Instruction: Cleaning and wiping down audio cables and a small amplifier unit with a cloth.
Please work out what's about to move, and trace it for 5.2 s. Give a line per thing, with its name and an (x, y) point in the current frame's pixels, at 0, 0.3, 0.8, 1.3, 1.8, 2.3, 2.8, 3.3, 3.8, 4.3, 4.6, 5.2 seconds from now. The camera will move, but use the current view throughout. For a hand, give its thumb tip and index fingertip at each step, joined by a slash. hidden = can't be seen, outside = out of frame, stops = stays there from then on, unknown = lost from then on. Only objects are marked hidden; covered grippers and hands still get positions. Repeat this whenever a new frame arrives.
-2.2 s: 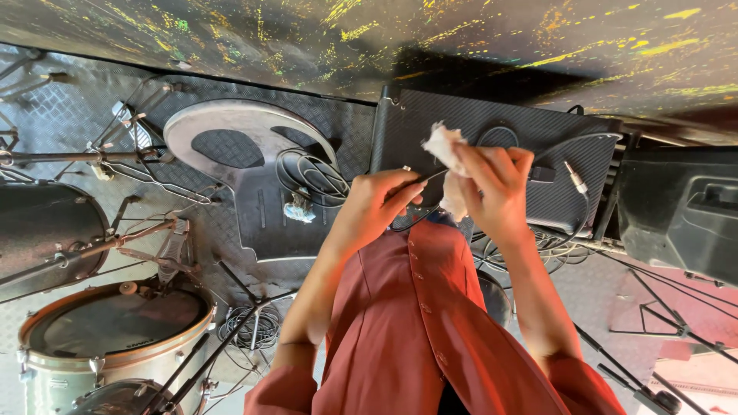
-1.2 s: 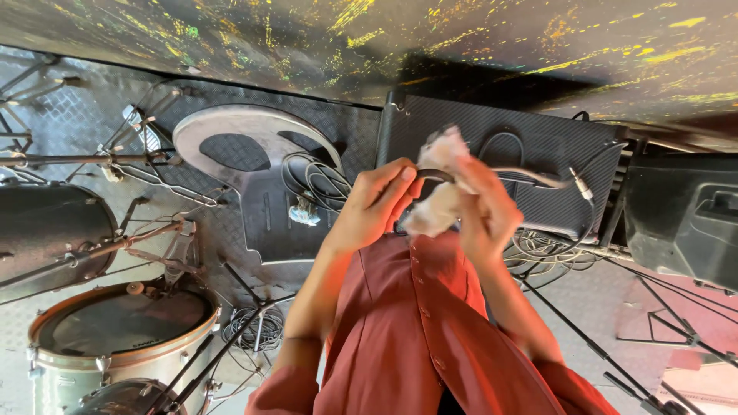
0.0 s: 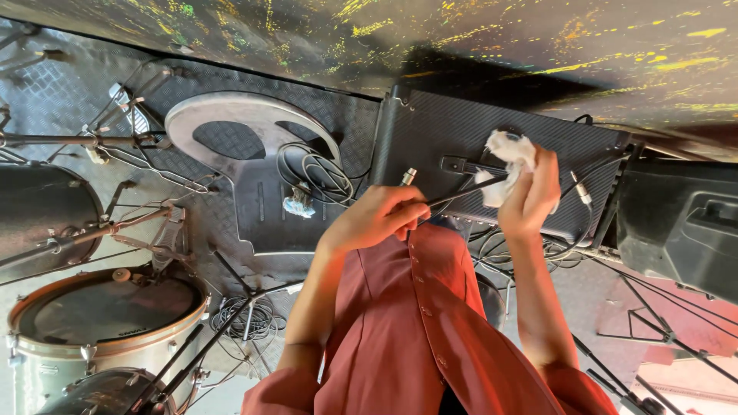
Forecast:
white cleaning cloth: (507, 165) (423, 184) (451, 178) (467, 162) (440, 179) (543, 199) (485, 185) (465, 183) (433, 197) (466, 187) (455, 184) (521, 206)
black audio cable with metal jack plugs: (461, 193) (513, 178) (441, 190) (454, 195) (510, 194) (456, 130) (474, 183) (478, 170) (454, 137) (464, 179) (450, 191) (448, 150)
left hand: (421, 209)/(421, 220) (430, 205)/(425, 216) (424, 191)/(427, 216) (431, 195)/(426, 221) (434, 201)/(436, 220) (398, 194)/(421, 180) (429, 218)/(428, 232) (440, 226)/(437, 248) (447, 231)/(430, 251) (429, 204)/(432, 227) (433, 209)/(431, 227) (405, 179)/(416, 187)
right hand: (531, 165)/(516, 145) (435, 195)/(420, 181) (475, 184)/(461, 165) (483, 168)/(472, 152) (435, 198)/(427, 178) (568, 215)/(573, 197) (515, 170)/(508, 155) (477, 175)/(476, 191) (422, 209)/(436, 219) (501, 166)/(486, 171) (475, 175)/(473, 178) (574, 177)/(538, 166)

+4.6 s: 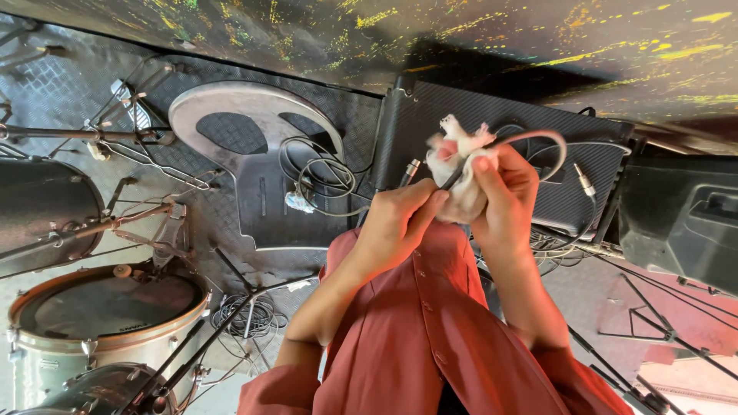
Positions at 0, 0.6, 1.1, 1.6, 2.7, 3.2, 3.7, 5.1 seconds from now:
white cleaning cloth: (460, 171) (525, 193) (451, 174) (439, 185) (454, 162) (457, 171) (408, 153) (435, 177)
black audio cable with metal jack plugs: (455, 176) (453, 135) (520, 175) (427, 174) (508, 154) (409, 187) (499, 197) (433, 209)
left hand: (439, 192)/(437, 211) (412, 163)/(422, 172) (436, 192)/(430, 209) (410, 174)/(416, 193) (448, 171)/(442, 165) (402, 168)/(409, 168) (423, 191)/(419, 196) (431, 188)/(424, 193)
right hand: (480, 161)/(478, 164) (579, 162)/(542, 152) (450, 190)/(449, 170) (446, 185)/(446, 178) (443, 203)/(458, 169) (500, 156)/(495, 162) (430, 199)/(411, 179) (430, 179)/(414, 157)

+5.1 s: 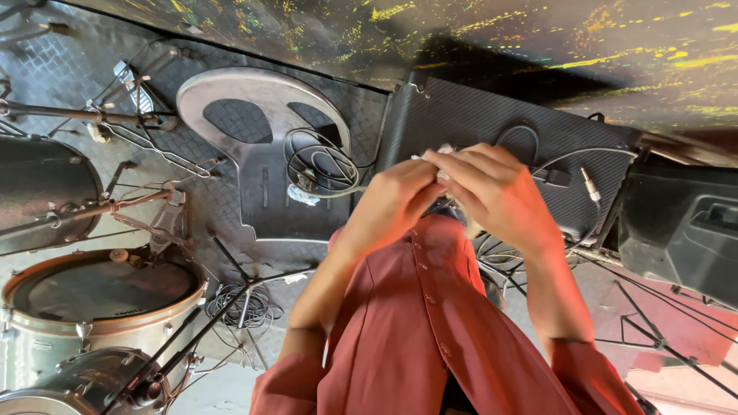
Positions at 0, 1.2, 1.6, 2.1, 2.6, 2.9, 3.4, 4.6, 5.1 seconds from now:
white cleaning cloth: (447, 175) (445, 197) (458, 201) (463, 167) (464, 154) (454, 172) (456, 166) (454, 169) (459, 180)
black audio cable with metal jack plugs: (444, 207) (452, 259) (474, 243) (439, 251) (438, 238) (437, 248) (433, 246) stops
left hand: (443, 186)/(436, 191) (434, 162)/(434, 180) (441, 173)/(440, 183) (438, 159)/(431, 160) (416, 126)/(409, 144) (461, 175)/(457, 159) (431, 163)/(427, 154) (404, 162)/(433, 168) (435, 176)/(437, 168)
right hand: (442, 177)/(428, 155) (450, 184)/(452, 173) (493, 151)/(483, 162) (499, 167)/(507, 171) (513, 161)/(517, 152) (460, 201)/(454, 131) (487, 157)/(474, 146) (482, 171)/(487, 156) (470, 186)/(472, 166)

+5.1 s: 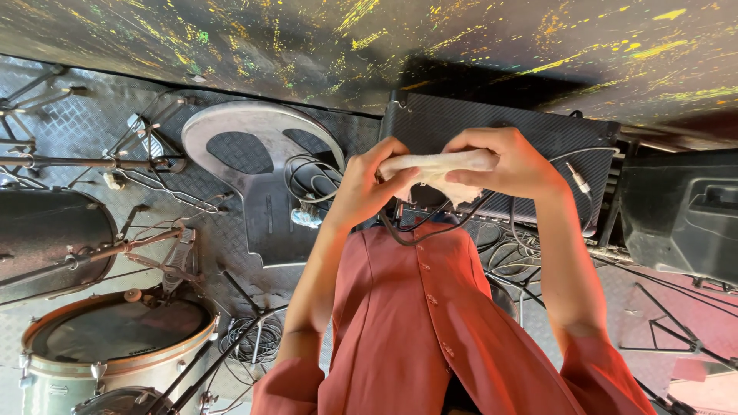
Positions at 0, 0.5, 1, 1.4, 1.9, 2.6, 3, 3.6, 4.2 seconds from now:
white cleaning cloth: (438, 172) (442, 180) (435, 192) (419, 194) (436, 199) (423, 193) (425, 181) (427, 185) (424, 188)
left hand: (414, 170)/(415, 162) (411, 176)/(423, 173) (417, 174)/(418, 171) (413, 183)/(413, 182) (420, 183)/(411, 182) (417, 187)/(414, 178) (409, 196)/(405, 193) (412, 194)/(409, 179) (422, 194)/(416, 181)
right hand: (450, 177)/(450, 159) (460, 153)/(441, 163) (443, 177)/(446, 163) (453, 163)/(442, 172) (435, 192)/(431, 153) (445, 181)/(436, 180) (440, 183)/(436, 178) (436, 186)/(438, 170) (436, 188)/(437, 157)

